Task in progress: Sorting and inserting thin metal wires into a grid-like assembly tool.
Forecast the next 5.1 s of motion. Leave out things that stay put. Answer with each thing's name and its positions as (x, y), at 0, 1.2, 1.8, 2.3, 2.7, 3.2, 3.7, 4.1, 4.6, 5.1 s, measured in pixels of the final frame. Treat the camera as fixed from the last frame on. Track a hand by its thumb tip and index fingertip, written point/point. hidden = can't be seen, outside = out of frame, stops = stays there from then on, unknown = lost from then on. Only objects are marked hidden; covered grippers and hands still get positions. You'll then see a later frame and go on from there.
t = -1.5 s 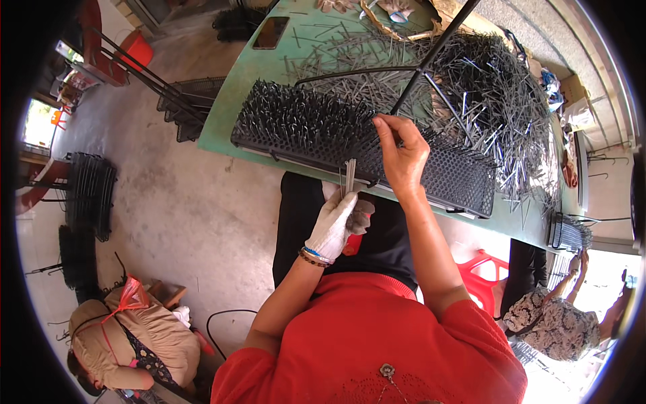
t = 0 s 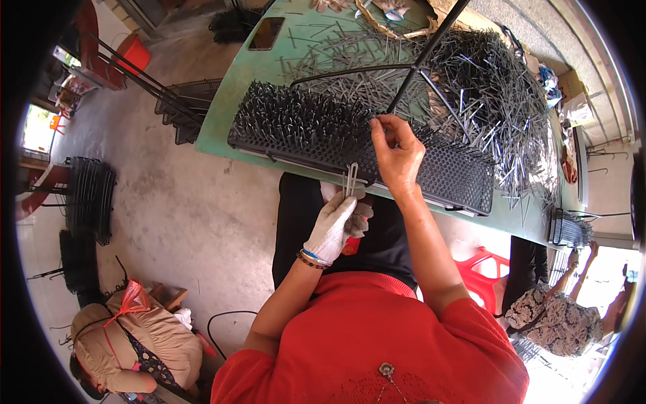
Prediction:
right hand: (373, 124)/(380, 119) (363, 135)/(367, 129) (360, 132)/(364, 127) (369, 123)/(373, 120) (360, 131)/(364, 125) (375, 140)/(373, 130) (367, 131)/(368, 125) (368, 131)/(360, 121) (370, 137)/(371, 128) (371, 163)/(369, 161)

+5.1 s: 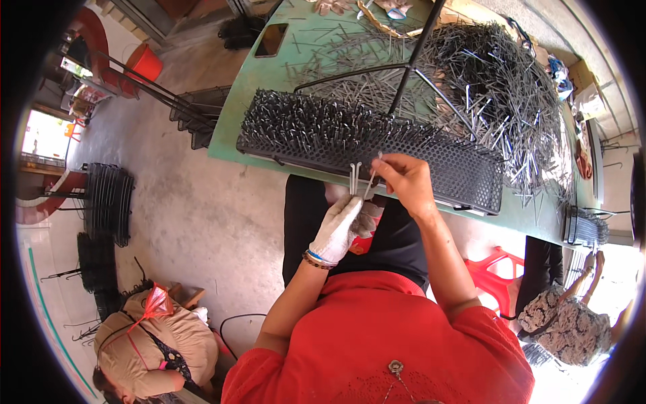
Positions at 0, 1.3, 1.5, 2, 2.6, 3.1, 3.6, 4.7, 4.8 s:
small bunch of thin metal wires: (354, 180) (336, 184) (338, 185) (338, 185) (334, 183) stops
thin metal wire: (372, 176) (322, 135) (321, 134) hidden hidden hidden hidden hidden hidden
thin metal wire: hidden hidden hidden hidden (334, 177) (334, 137) (332, 135) (332, 141) (332, 142)
left hand: (356, 198)/(368, 197) (338, 200)/(347, 201) (339, 200)/(349, 200) stops
right hand: (374, 164)/(374, 162) (326, 135)/(326, 126) (326, 134)/(325, 125) (327, 141)/(323, 131) (334, 171)/(337, 164) (344, 124)/(347, 120) (338, 133)/(340, 126) (337, 138)/(338, 132) (336, 139)/(337, 133)

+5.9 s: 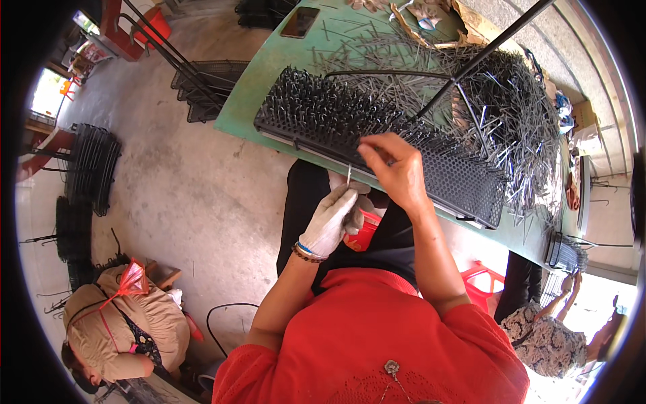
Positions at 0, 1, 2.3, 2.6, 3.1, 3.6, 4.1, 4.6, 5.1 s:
left hand: (353, 192)/(365, 191) (352, 193)/(362, 189) (353, 194)/(362, 190) (353, 193)/(362, 190) (352, 192)/(361, 190) (352, 192)/(362, 189) (352, 193)/(360, 190) (353, 194)/(361, 190) (336, 182)/(340, 177)
right hand: (365, 150)/(367, 140) (362, 116)/(364, 107) (356, 128)/(355, 119) (355, 130)/(354, 122) (355, 130)/(353, 122) (354, 131)/(352, 123) (348, 136)/(343, 124) (345, 141)/(336, 128) (396, 187)/(397, 176)

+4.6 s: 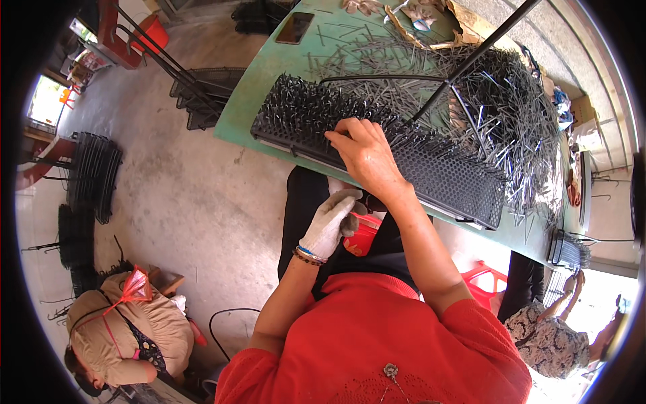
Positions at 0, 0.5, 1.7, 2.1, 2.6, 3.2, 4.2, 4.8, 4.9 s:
large bundle of thin metal wires: hidden hidden (383, 94) (385, 83) (387, 77) (379, 29) (384, 56) (374, 58) (372, 55)
left hand: (350, 199)/(359, 195) (333, 188)/(338, 183) (367, 119)/(402, 83) (379, 93)/(386, 68) (381, 83)/(384, 70) (392, 36)/(390, 28) (395, 52)/(394, 50) (385, 51)/(382, 45) (381, 43)/(379, 45)
right hand: (341, 147)/(332, 135) (393, 191)/(393, 181) (369, 233)/(370, 225) stops

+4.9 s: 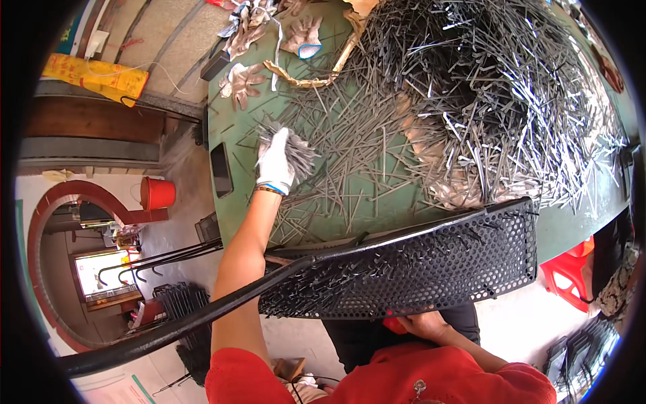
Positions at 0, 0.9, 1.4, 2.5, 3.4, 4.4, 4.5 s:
large bundle of thin metal wires: (288, 149) (150, 162) (283, 364) (376, 314) (411, 345) (401, 336) (407, 323)
left hand: (283, 129)/(285, 131) (127, 153)/(133, 155) (263, 364)/(251, 339) (393, 327)/(363, 301) (426, 342)/(429, 344) (420, 314)/(417, 301) (424, 321)/(421, 304)
right hand: (398, 317)/(396, 307) (397, 333)/(395, 326) (397, 325)/(360, 313) (422, 292)/(396, 287) (430, 286)/(416, 299) (370, 352)/(370, 345) (393, 345)/(392, 339)

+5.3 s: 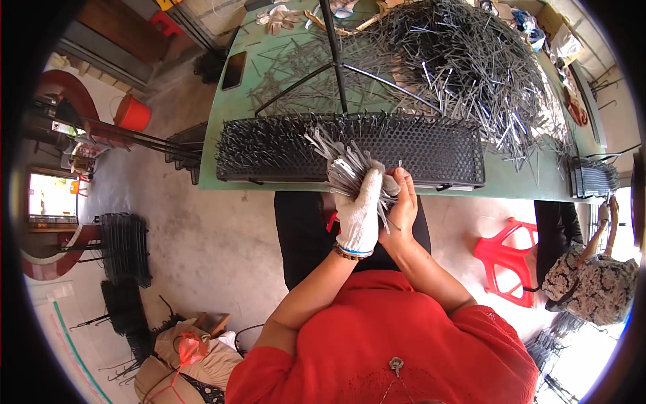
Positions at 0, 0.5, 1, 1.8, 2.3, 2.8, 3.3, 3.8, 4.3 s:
large bundle of thin metal wires: (352, 174) (363, 206) (356, 204) (352, 206) (355, 210) (349, 208) (346, 209) (350, 209) (343, 205)
thin metal wire: hidden hidden hidden (354, 177) (369, 154) (373, 127) hidden hidden hidden
thin metal wire: hidden hidden hidden hidden hidden hidden (367, 187) (367, 123) (354, 121)
left hand: (372, 169)/(368, 161) (375, 202)/(380, 199) (368, 204)/(369, 200) (368, 217)/(367, 214) (370, 215)/(370, 210) (359, 206)/(363, 205) (357, 200)/(363, 206) (361, 208)/(366, 205) (355, 208)/(360, 199)
right hand: (402, 170)/(391, 173) (404, 141)/(409, 129) (363, 116)/(368, 103) (353, 159)/(355, 155) (381, 129)/(379, 132) (390, 109)/(389, 108) (363, 166)/(362, 166) (373, 111)/(375, 105) (360, 118)/(362, 111)

